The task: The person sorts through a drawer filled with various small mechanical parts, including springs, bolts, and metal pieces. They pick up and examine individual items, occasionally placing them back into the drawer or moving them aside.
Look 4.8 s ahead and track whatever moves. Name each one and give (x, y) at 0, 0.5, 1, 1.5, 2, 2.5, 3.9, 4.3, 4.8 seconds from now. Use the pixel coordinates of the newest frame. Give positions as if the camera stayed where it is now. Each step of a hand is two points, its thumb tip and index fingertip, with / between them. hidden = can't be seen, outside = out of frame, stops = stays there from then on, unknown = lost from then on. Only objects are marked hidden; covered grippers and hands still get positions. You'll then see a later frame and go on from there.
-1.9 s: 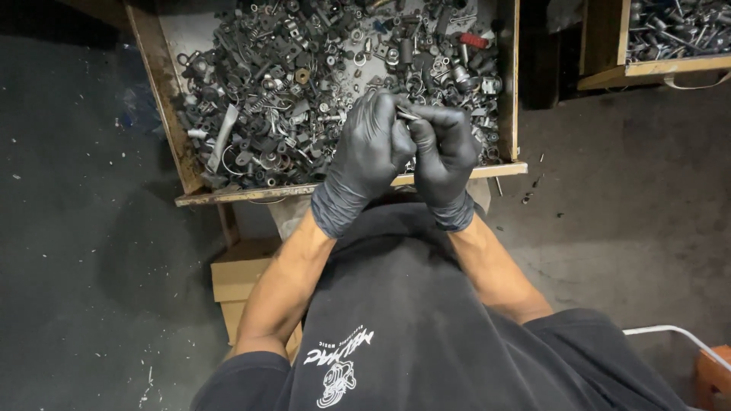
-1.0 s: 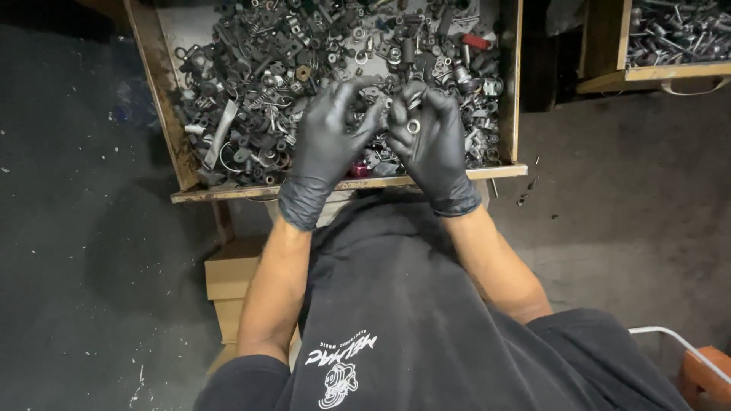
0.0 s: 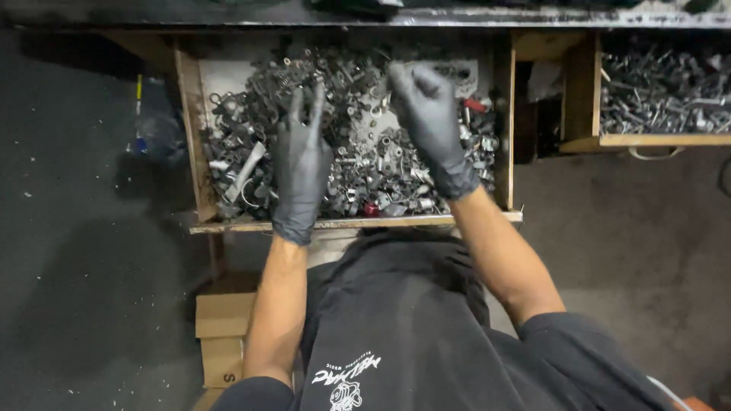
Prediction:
left hand: (316, 140)/(321, 86) (332, 140)/(326, 118) (365, 145)/(361, 112) (345, 166)/(366, 148) (361, 123)/(364, 130) (348, 115)/(358, 113) (413, 107)/(412, 89) (410, 106)/(408, 85) (385, 99)/(393, 92)
right hand: (392, 60)/(390, 91) outside (399, 101)/(395, 86) (399, 103)/(397, 97) (437, 95)/(443, 88) (382, 107)/(378, 100) (417, 95)/(426, 94) (416, 91)/(425, 92) (476, 99)/(460, 89)

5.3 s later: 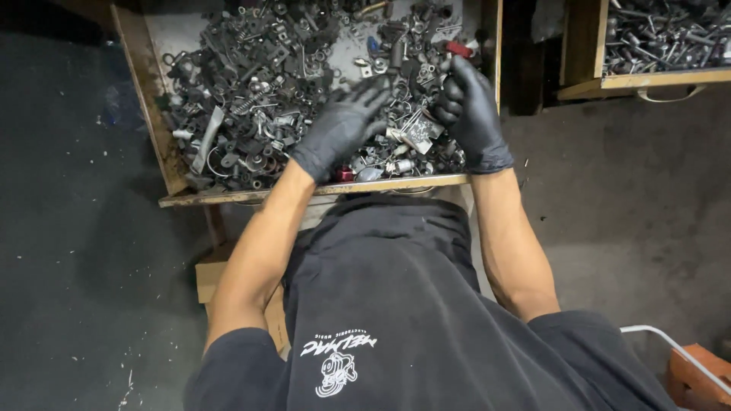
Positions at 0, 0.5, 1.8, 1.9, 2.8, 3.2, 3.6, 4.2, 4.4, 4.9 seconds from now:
left hand: (389, 123)/(397, 92) (320, 95)/(331, 55) (344, 99)/(352, 93) (343, 95)/(347, 75) outside outside (413, 84)/(409, 80) (373, 151)/(362, 115) (364, 130)/(346, 111) (349, 78)/(351, 47)
right hand: (455, 59)/(445, 69) (388, 106)/(396, 117) (406, 91)/(395, 92) (394, 92)/(401, 102) outside outside (498, 9)/(472, 9) (467, 62)/(443, 73) (473, 67)/(448, 75) (485, 82)/(462, 88)

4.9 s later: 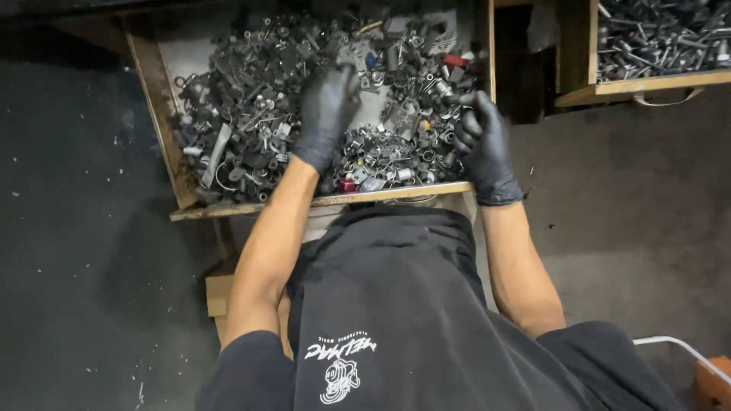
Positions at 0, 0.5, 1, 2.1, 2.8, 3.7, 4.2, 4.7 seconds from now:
left hand: (348, 96)/(350, 68) (395, 156)/(396, 119) (312, 86)/(298, 51) (342, 94)/(336, 74) (337, 94)/(348, 94) (350, 126)/(351, 121) (398, 144)/(398, 132) (411, 155)/(411, 122)
right hand: (478, 96)/(456, 102) (472, 88)/(452, 96) (482, 98)/(465, 105) (476, 103)/(457, 114) (430, 136)/(427, 127) (416, 120)/(413, 104) (393, 137)/(392, 137) (458, 138)/(451, 128)

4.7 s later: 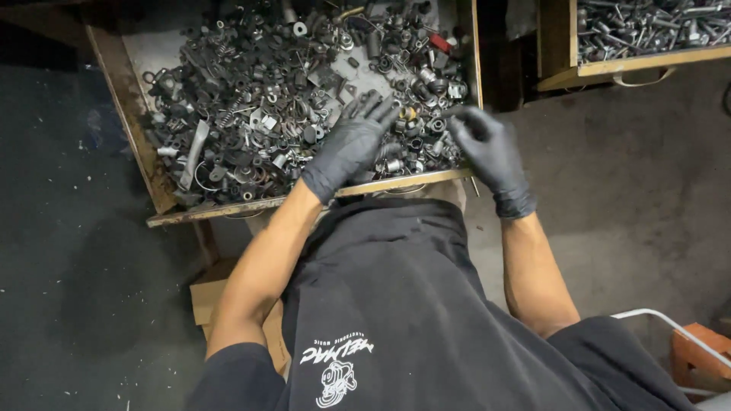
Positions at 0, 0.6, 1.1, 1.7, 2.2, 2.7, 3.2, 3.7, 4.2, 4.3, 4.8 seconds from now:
left hand: (399, 145)/(397, 111) (393, 109)/(393, 98) (415, 103)/(422, 85) (393, 97)/(396, 77) (415, 82)/(421, 70) (402, 134)/(408, 121) (346, 91)/(354, 88) (402, 106)/(403, 100) (412, 110)/(411, 105) (419, 112)/(424, 102) (407, 102)/(426, 100)
right hand: (446, 124)/(439, 114) (464, 116)/(456, 103) (671, 31)/(677, 33) (580, 68)/(574, 52) (525, 79)/(509, 76) (437, 137)/(434, 133) (417, 144)/(410, 128) (436, 107)/(428, 96) (445, 98)/(420, 101) (442, 95)/(421, 97) (512, 98)/(501, 107)

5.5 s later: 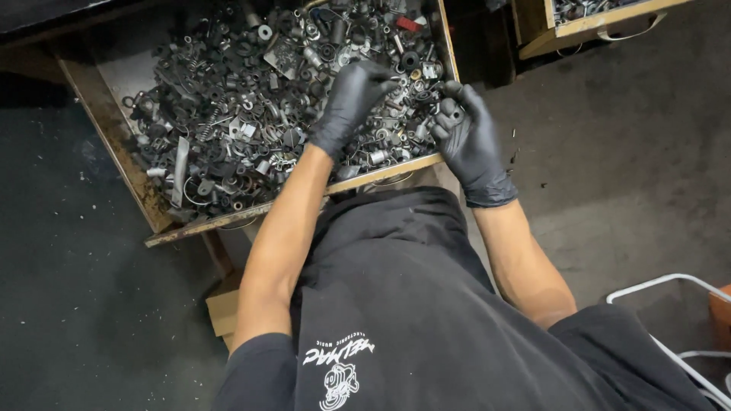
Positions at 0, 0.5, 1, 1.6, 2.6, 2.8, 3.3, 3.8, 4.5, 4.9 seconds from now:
dark flat washer: (453, 115) hidden hidden (448, 104) (430, 97) hidden hidden hidden hidden hidden
left hand: (398, 85)/(397, 79) (426, 81)/(435, 53) (379, 91)/(395, 90) (389, 74)/(378, 76) (416, 76)/(429, 58) (392, 58)/(398, 46) (356, 93)/(364, 96) (383, 104)/(400, 98) (392, 70)/(386, 86) (376, 50)/(382, 53)
right hand: (465, 86)/(449, 86) (437, 59)/(423, 65) (472, 55)/(470, 84) (451, 75)/(438, 88) (448, 63)/(429, 70) (493, 43)/(479, 64) (490, 56)/(477, 78) (484, 60)/(471, 79) (424, 77)/(409, 79) (417, 41)/(405, 55)

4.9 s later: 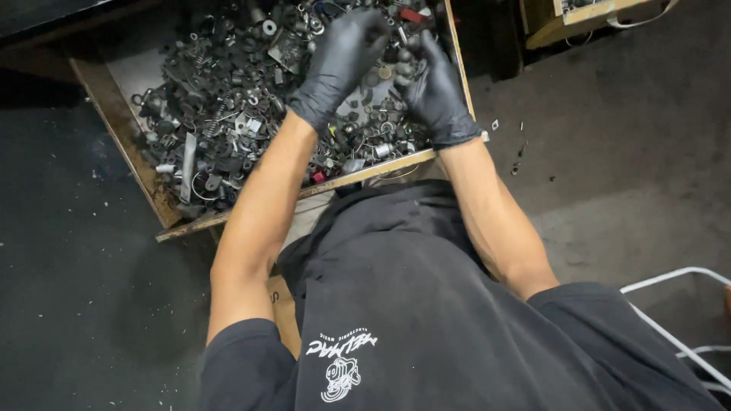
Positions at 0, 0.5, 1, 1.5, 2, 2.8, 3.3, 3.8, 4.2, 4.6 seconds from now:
dark flat washer: hidden hidden (419, 93) hidden hidden (420, 110) hidden hidden hidden hidden
left hand: (383, 40)/(389, 43) (362, 72)/(372, 77) (415, 68)/(406, 67) (375, 119)/(388, 124) (382, 117)/(380, 117) (389, 111)/(391, 93) (381, 106)/(381, 98) (380, 99)/(380, 87) (381, 100)/(377, 98) (387, 117)/(379, 107)
right hand: (424, 30)/(412, 45) (451, 52)/(444, 72) (434, 54)/(406, 57) (462, 53)/(444, 58) (461, 61)/(442, 62) (426, 78)/(398, 85) (392, 101)/(392, 101) (391, 97)/(396, 101) (389, 95)/(393, 98) (394, 106)/(394, 103)

